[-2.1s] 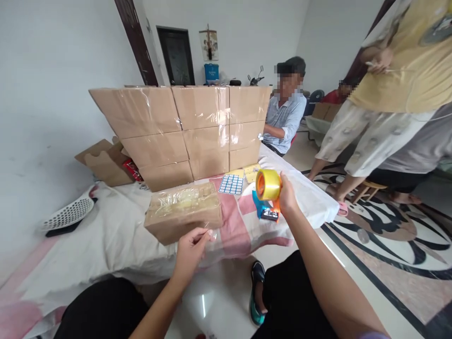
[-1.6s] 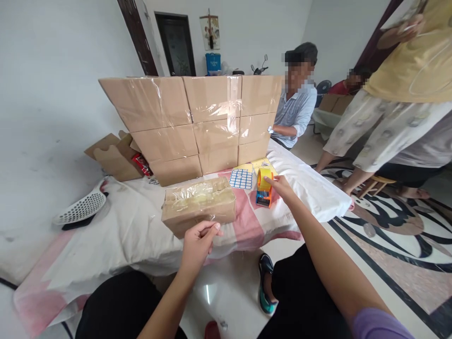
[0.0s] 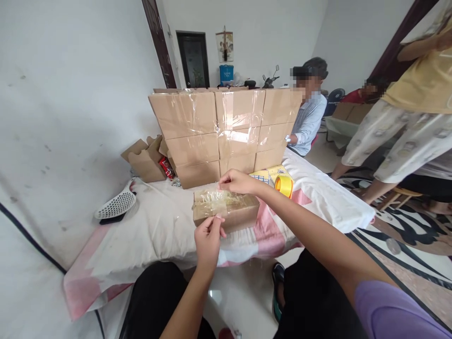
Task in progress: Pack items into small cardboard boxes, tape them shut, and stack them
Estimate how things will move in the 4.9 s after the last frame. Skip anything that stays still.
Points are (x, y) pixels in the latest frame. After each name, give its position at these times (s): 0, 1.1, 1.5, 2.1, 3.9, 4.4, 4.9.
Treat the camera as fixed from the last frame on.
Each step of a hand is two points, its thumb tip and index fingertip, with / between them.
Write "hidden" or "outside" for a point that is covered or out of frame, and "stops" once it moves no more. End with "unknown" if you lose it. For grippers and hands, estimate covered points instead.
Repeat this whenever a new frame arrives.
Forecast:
strip of clear tape: (221, 201) (242, 194) (243, 197) (244, 198) hidden hidden hidden
small white label sticker: hidden hidden hidden hidden (253, 169) (264, 200) (257, 206)
left hand: (220, 214)/(224, 221) (243, 204)/(250, 212) (244, 204)/(249, 212) (246, 204)/(249, 212) (254, 228)/(255, 210) stops
right hand: (217, 188)/(221, 193) (240, 182)/(244, 188) (239, 185)/(245, 191) (240, 188)/(245, 192) (253, 169)/(253, 170) (266, 198)/(266, 202) (257, 206)/(258, 206)

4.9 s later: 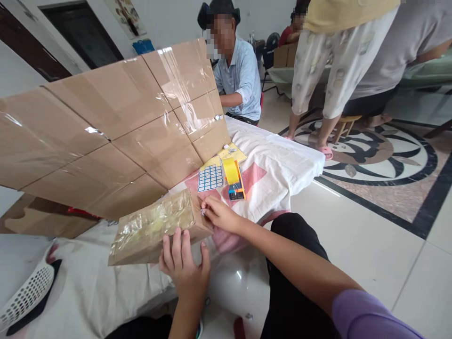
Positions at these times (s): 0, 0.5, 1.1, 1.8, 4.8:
small cardboard box covered in shiny tape: (160, 229) (158, 231) (158, 219) (291, 143) (236, 120)
small plain cardboard box: (46, 217) (46, 217) (46, 217) (46, 217) (165, 218)
left hand: (202, 242)/(186, 230) (200, 242)/(191, 228) (184, 247)/(169, 239) (205, 242)/(209, 234) unknown
right hand: (204, 210)/(204, 210) (207, 217)/(197, 211) (190, 252)/(193, 193) (291, 167)/(333, 137) (180, 230)/(183, 195)

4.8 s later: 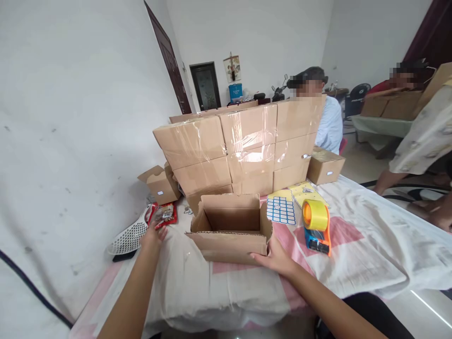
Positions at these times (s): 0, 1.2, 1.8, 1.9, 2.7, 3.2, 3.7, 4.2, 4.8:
orange and blue tape dispenser with yellow roll: (316, 226) (316, 226) (316, 226) (316, 226) (316, 226) (316, 226) (316, 227) (314, 230) (307, 264)
small plain cardboard box: (230, 231) (230, 248) (233, 258) (234, 258) (231, 259) (235, 260) (242, 282) stops
red snack packet: hidden (100, 221) (230, 235) (229, 241) hidden hidden hidden hidden hidden
right hand: (251, 254)/(260, 219) (250, 267)/(259, 222) (251, 277)/(256, 226) (251, 277)/(256, 225) (258, 252)/(257, 214) (261, 253)/(255, 229) (319, 219)/(318, 214) (311, 222)/(313, 218) (303, 264)/(305, 249)

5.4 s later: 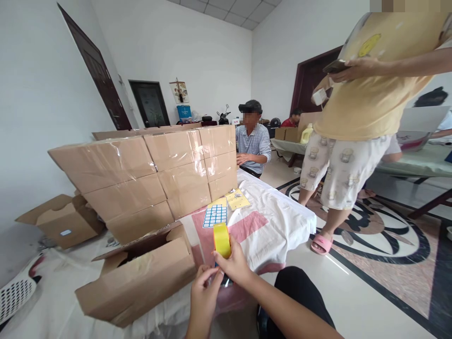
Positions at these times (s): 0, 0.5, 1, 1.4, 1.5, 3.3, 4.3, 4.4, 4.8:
orange and blue tape dispenser with yellow roll: (222, 249) (223, 250) (224, 252) (223, 250) (223, 250) (245, 223) (232, 223) stops
small plain cardboard box: (138, 280) (138, 280) (138, 280) (138, 280) (138, 280) (138, 280) (138, 280) (138, 280) (146, 274)
strip of clear tape: hidden hidden hidden hidden hidden (195, 276) (168, 293) (157, 301) (142, 251)
left hand: (225, 269)/(223, 272) (227, 270)/(223, 269) (228, 270)/(224, 270) (228, 272)/(224, 269) (228, 271)/(224, 268) (194, 271)/(197, 277) (155, 292)/(155, 282) (145, 290)/(146, 285) (129, 247)/(139, 233)
right hand: (214, 252)/(219, 245) (214, 248)/(218, 240) (214, 243)/(218, 238) (214, 243)/(218, 236) (214, 242)/(217, 236) (241, 209)/(241, 211) (173, 302)/(169, 309) (174, 300)/(171, 306) (137, 246)/(153, 250)

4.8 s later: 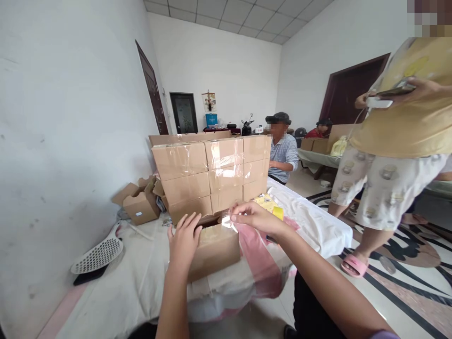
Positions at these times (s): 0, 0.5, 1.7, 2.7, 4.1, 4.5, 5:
small white label sticker: hidden hidden hidden (240, 211) (232, 244) stops
left hand: (198, 224)/(201, 216) (202, 233)/(205, 227) (226, 244)/(228, 242) (227, 240)/(223, 223) (219, 247)/(215, 232) stops
right hand: (229, 217)/(231, 224) (220, 221)/(222, 224) (253, 202)/(249, 200) (240, 211)/(239, 212) (231, 259)/(225, 237) (232, 263)/(224, 244) (230, 257)/(223, 238)

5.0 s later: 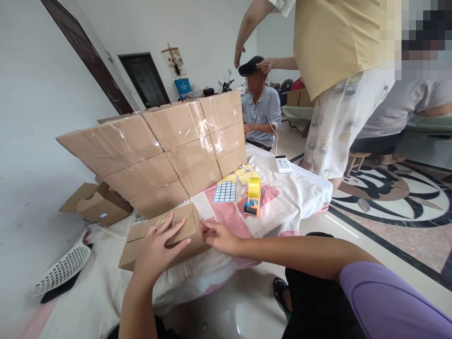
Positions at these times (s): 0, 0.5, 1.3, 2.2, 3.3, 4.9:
small plain cardboard box: (163, 238) (161, 240) (159, 240) (263, 148) (248, 146) (248, 146)
open cardboard box with white label: (98, 204) (98, 204) (98, 204) (98, 204) (98, 204) (137, 264)
small white label sticker: (203, 229) hidden hidden hidden (250, 149) (250, 149)
left hand: (185, 238)/(182, 222) (184, 238)/(182, 222) (181, 243)/(179, 224) (209, 245)/(213, 236) (208, 247)/(213, 239) (94, 315)/(83, 302)
right hand: (203, 242)/(194, 225) (202, 253)/(195, 227) (194, 261)/(188, 202) (262, 163)/(283, 146) unknown

